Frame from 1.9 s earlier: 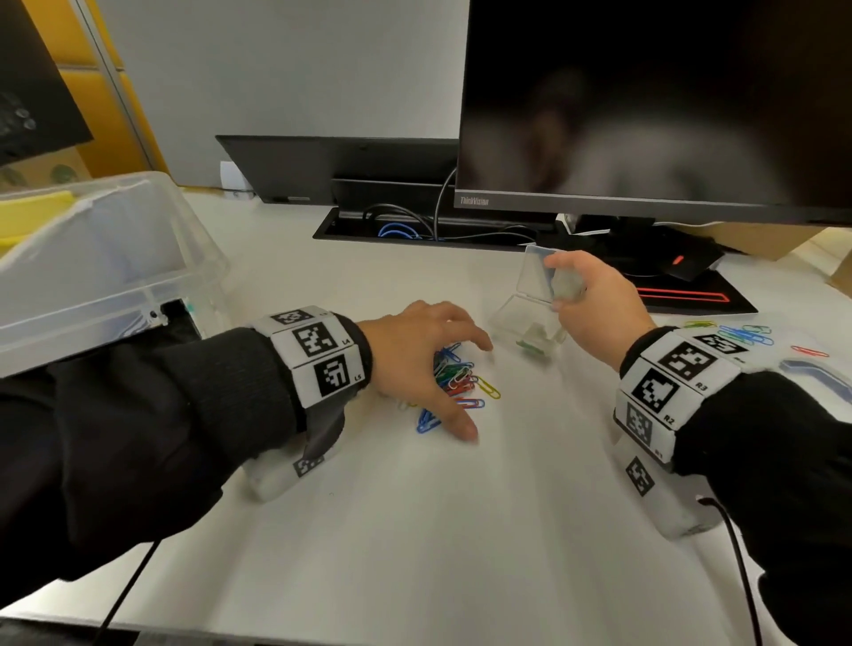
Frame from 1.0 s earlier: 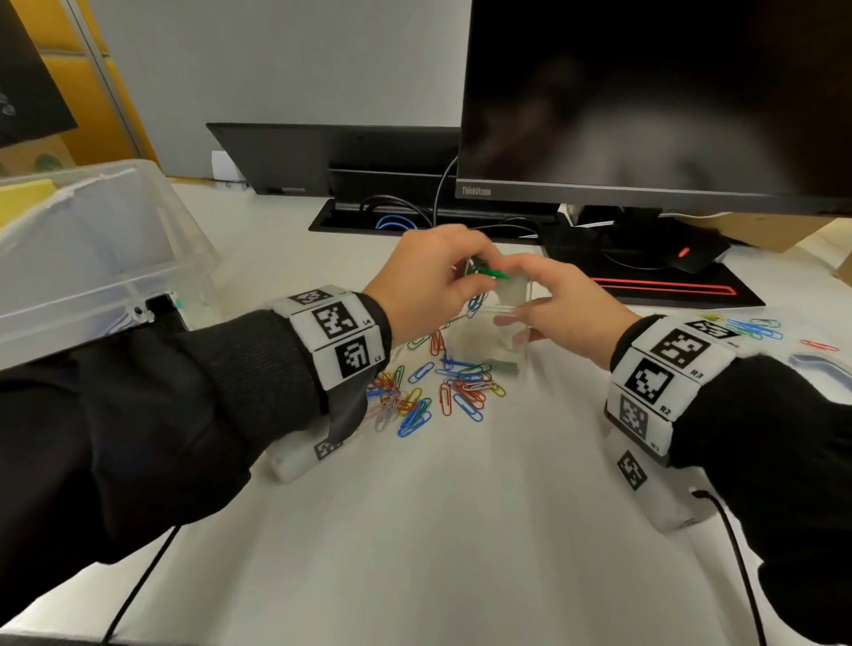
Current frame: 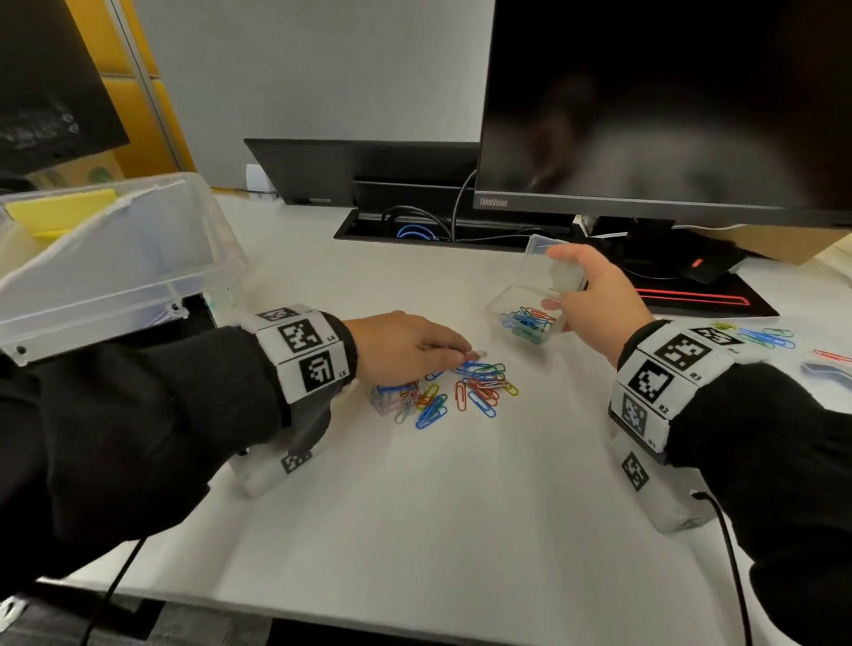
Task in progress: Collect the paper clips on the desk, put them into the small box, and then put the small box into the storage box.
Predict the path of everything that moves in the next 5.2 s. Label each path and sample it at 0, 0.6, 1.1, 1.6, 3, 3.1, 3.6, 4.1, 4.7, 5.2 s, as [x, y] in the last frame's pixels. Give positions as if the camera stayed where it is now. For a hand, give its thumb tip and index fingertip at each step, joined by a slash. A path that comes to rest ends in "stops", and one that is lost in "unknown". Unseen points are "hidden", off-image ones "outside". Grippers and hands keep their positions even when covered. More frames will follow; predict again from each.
small clear hinged box: [535, 300] [540, 297] [518, 325] [506, 339] [509, 326] [503, 329] [498, 332] [498, 337] [501, 335] [509, 350]
large pile of colored paper clips: [449, 390] [426, 396] [420, 390] [438, 397] [437, 394] [435, 402] [423, 406] [419, 412] [418, 410] [435, 416]
left hand: [460, 358]/[470, 348] [468, 391]/[469, 369] [430, 393]/[440, 370] [470, 315]/[475, 301] [450, 428]/[481, 370] [426, 458]/[469, 383] [444, 374]/[461, 363] [488, 337]/[508, 317] [379, 470]/[412, 396] [477, 408]/[492, 389]
right hand: [559, 299]/[548, 246] [560, 299]/[557, 248] [551, 326]/[525, 279] [522, 338]/[494, 293] [534, 324]/[500, 284] [524, 329]/[490, 288] [520, 331]/[485, 293] [522, 332]/[485, 297] [494, 337]/[484, 322] [505, 336]/[488, 341]

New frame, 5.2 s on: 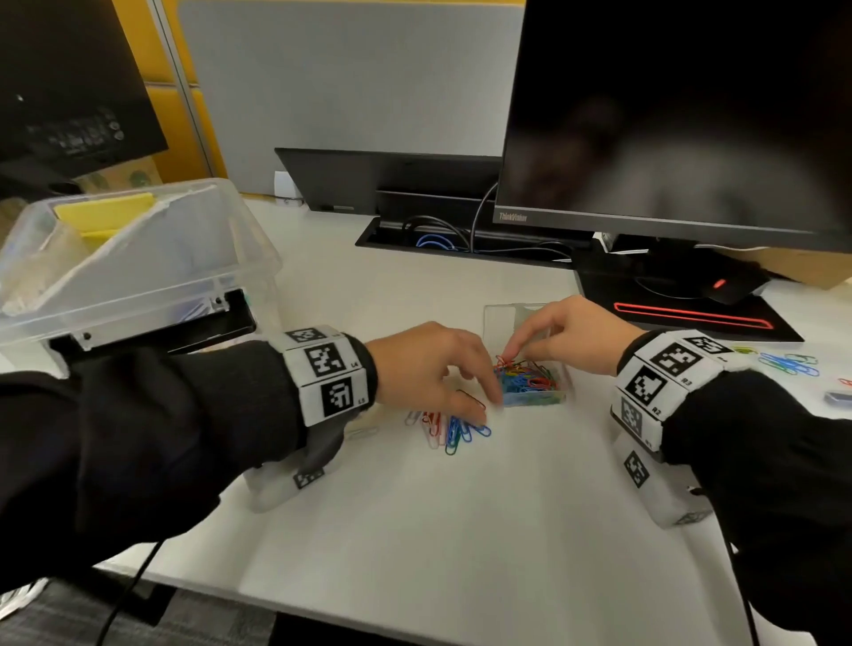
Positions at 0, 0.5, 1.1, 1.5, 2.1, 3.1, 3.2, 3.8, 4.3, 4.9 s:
small clear hinged box: [523, 362] [510, 353] [506, 349] [504, 345] [502, 354] [513, 340] [511, 332] [509, 339] [517, 339] [515, 345]
large pile of colored paper clips: [447, 424] [418, 415] [424, 414] [426, 425] [451, 426] [451, 433] [454, 434] [434, 429] [462, 427] [490, 435]
left hand: [489, 419]/[505, 400] [409, 424]/[423, 380] [435, 440]/[444, 373] [442, 416]/[457, 406] [515, 350]/[528, 333] [498, 417]/[505, 405] [513, 424]/[525, 408] [419, 483]/[470, 385] [464, 430]/[481, 385] [482, 435]/[489, 421]
right hand: [519, 349]/[503, 353] [513, 356]/[508, 343] [516, 355]/[507, 337] [518, 349]/[504, 332] [518, 350]/[508, 334] [538, 331]/[521, 329] [553, 338]/[519, 326] [538, 341]/[522, 332] [544, 342]/[529, 328] [545, 348]/[523, 328]

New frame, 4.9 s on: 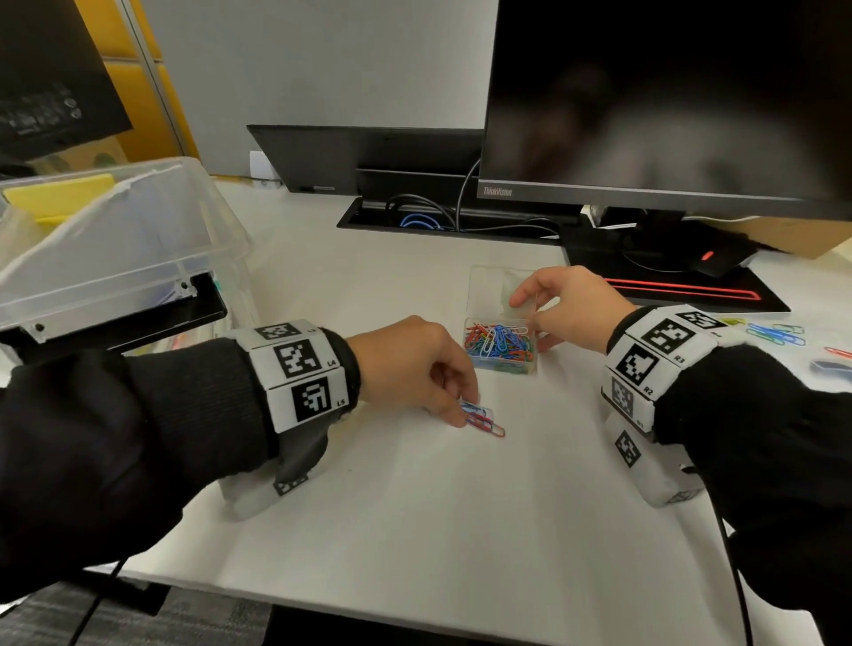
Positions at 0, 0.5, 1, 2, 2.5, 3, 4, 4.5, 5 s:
small clear hinged box: [502, 325] [497, 330] [497, 329] [497, 331] [499, 330] [500, 332] [498, 340] [440, 328] [447, 331]
clear storage box lid with blue handle: [808, 361] [808, 361] [808, 361] [808, 361] [808, 361] [808, 361] [808, 361] [767, 394] [646, 392]
small bunch of colored paper clips: [772, 333] [772, 333] [772, 333] [772, 333] [772, 333] [772, 333] [772, 333] [656, 343] [557, 370]
red paper clip: hidden [468, 465] [468, 465] [468, 465] [468, 465] [480, 437] hidden hidden hidden
left hand: [469, 418]/[476, 403] [488, 325]/[482, 315] [429, 408]/[419, 388] [462, 406]/[466, 398] [495, 397]/[506, 371] [481, 436]/[476, 431] [491, 303]/[485, 298] [417, 288]/[426, 294] [425, 290]/[436, 288]
right hand: [532, 327]/[510, 307] [528, 325]/[505, 308] [530, 330]/[505, 312] [523, 326]/[502, 312] [527, 325]/[504, 312] [528, 330]/[506, 317] [662, 360]/[673, 357] [642, 412]/[621, 394] [611, 334]/[594, 327]

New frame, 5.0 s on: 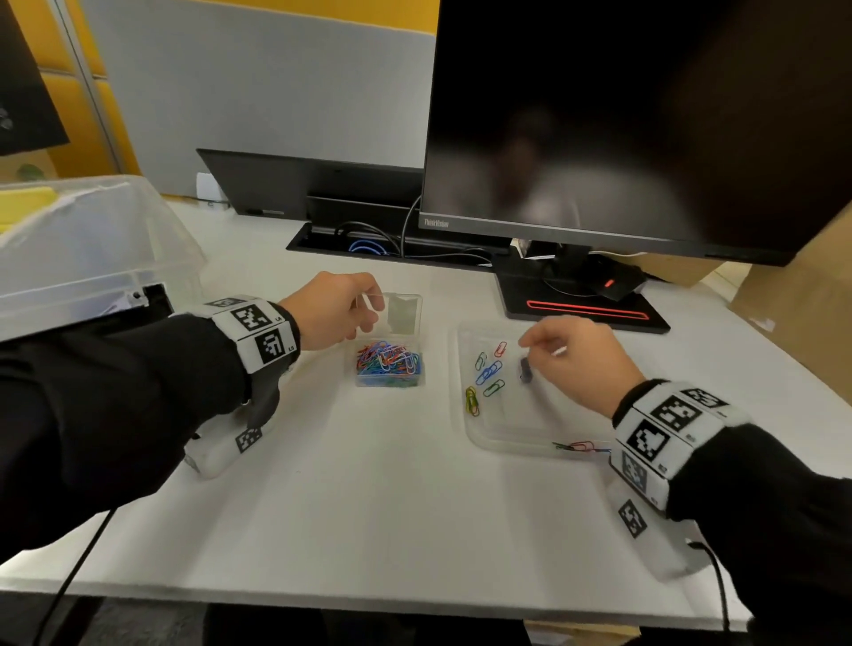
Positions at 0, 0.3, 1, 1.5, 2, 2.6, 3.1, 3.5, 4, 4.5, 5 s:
small clear hinged box: [390, 345] [397, 348] [400, 353] [396, 350] [368, 338] [369, 331] [369, 323] [364, 323] [376, 329] [363, 324] [421, 296]
clear storage box lid with blue handle: [552, 389] [540, 385] [528, 387] [538, 382] [517, 322] [532, 216] [538, 189] [613, 292] [626, 367] [618, 349] [618, 349]
small bunch of colored paper clips: [486, 377] [478, 376] [477, 385] [477, 385] [432, 359] [452, 391] stops
left hand: [370, 308]/[380, 306] [378, 310]/[387, 312] [416, 306]/[411, 285] [369, 319]/[369, 333] [346, 305]/[352, 316] [341, 299]/[346, 310] [340, 294]/[341, 305] [333, 290]/[335, 305] [354, 300]/[356, 305] [341, 280]/[350, 292] [394, 255]/[400, 266]
right hand: [528, 344]/[515, 339] [467, 370]/[468, 339] [534, 331]/[527, 315] [647, 372]/[655, 370] [622, 260]/[621, 305] [602, 177]/[639, 223] [631, 193]/[645, 255] [710, 297]/[715, 334] [685, 369]/[725, 367] [482, 359]/[471, 351] [459, 295]/[454, 301]

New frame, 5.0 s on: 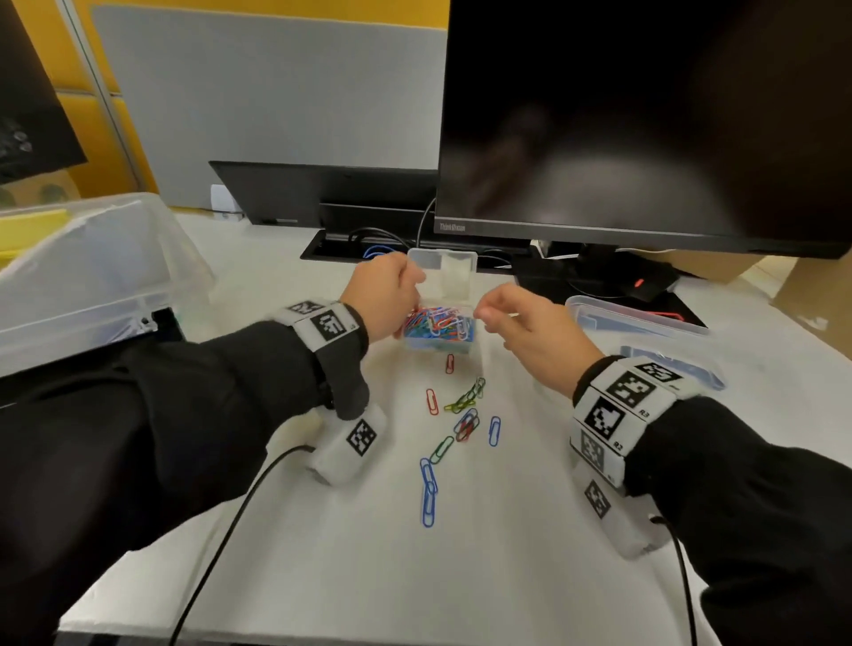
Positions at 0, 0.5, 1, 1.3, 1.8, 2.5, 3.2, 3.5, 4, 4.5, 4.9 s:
small clear hinged box: [439, 305] [469, 323] [507, 310] [509, 310] [493, 325] [477, 335] [459, 352] [457, 354] [457, 339] [474, 329] [466, 332]
small bunch of colored paper clips: [463, 413] [463, 413] [474, 415] [471, 416] [451, 426] [421, 439] [426, 434] stops
left hand: [410, 263]/[417, 274] [458, 277]/[454, 291] [462, 393]/[478, 387] [482, 426]/[489, 400] [471, 451]/[482, 436] [429, 447]/[440, 439] [465, 332]/[467, 334] [462, 347]/[483, 345] [416, 321]/[450, 313] [369, 336]/[420, 312] [441, 394]/[469, 397]
right hand: [480, 305]/[474, 310] [499, 324]/[481, 323] [531, 317]/[517, 310] [531, 320]/[519, 309] [521, 328]/[502, 314] [498, 332]/[488, 328] [479, 348]/[469, 341] [477, 346]/[465, 340] [480, 340]/[471, 334] [501, 330]/[487, 324] [491, 331]/[481, 325]

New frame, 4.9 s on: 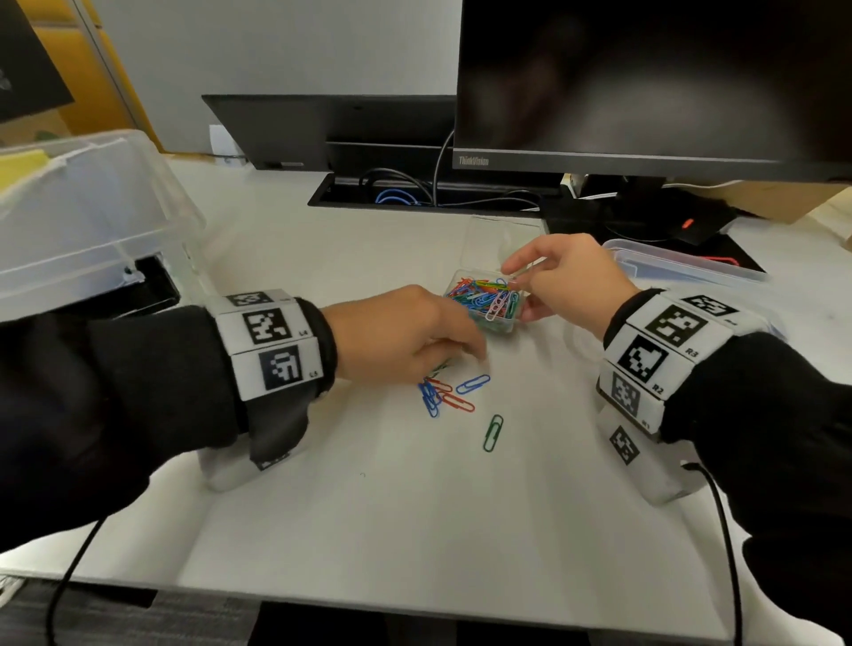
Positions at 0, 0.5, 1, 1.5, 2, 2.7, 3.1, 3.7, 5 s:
small clear hinged box: [489, 282] [483, 286] [484, 286] [479, 306] [475, 311] [482, 293] [480, 295] [480, 294] [478, 306]
small bunch of colored paper clips: [447, 393] [423, 385] [400, 376] [400, 376] [398, 374] [391, 378] [366, 383] [395, 380] [395, 380]
left hand: [461, 351]/[492, 354] [499, 428]/[518, 424] [418, 429]/[457, 371] [425, 349]/[441, 349] [467, 290]/[493, 286] [410, 414]/[442, 380] [361, 413]/[377, 356] [362, 341]/[376, 332] [472, 285]/[488, 269]
right hand: [516, 280]/[505, 274] [509, 284]/[499, 279] [510, 283]/[500, 280] [501, 298]/[488, 298] [508, 300]/[485, 299] [509, 287]/[495, 288] [502, 288]/[491, 290] [502, 288]/[491, 288] [509, 295]/[490, 293]

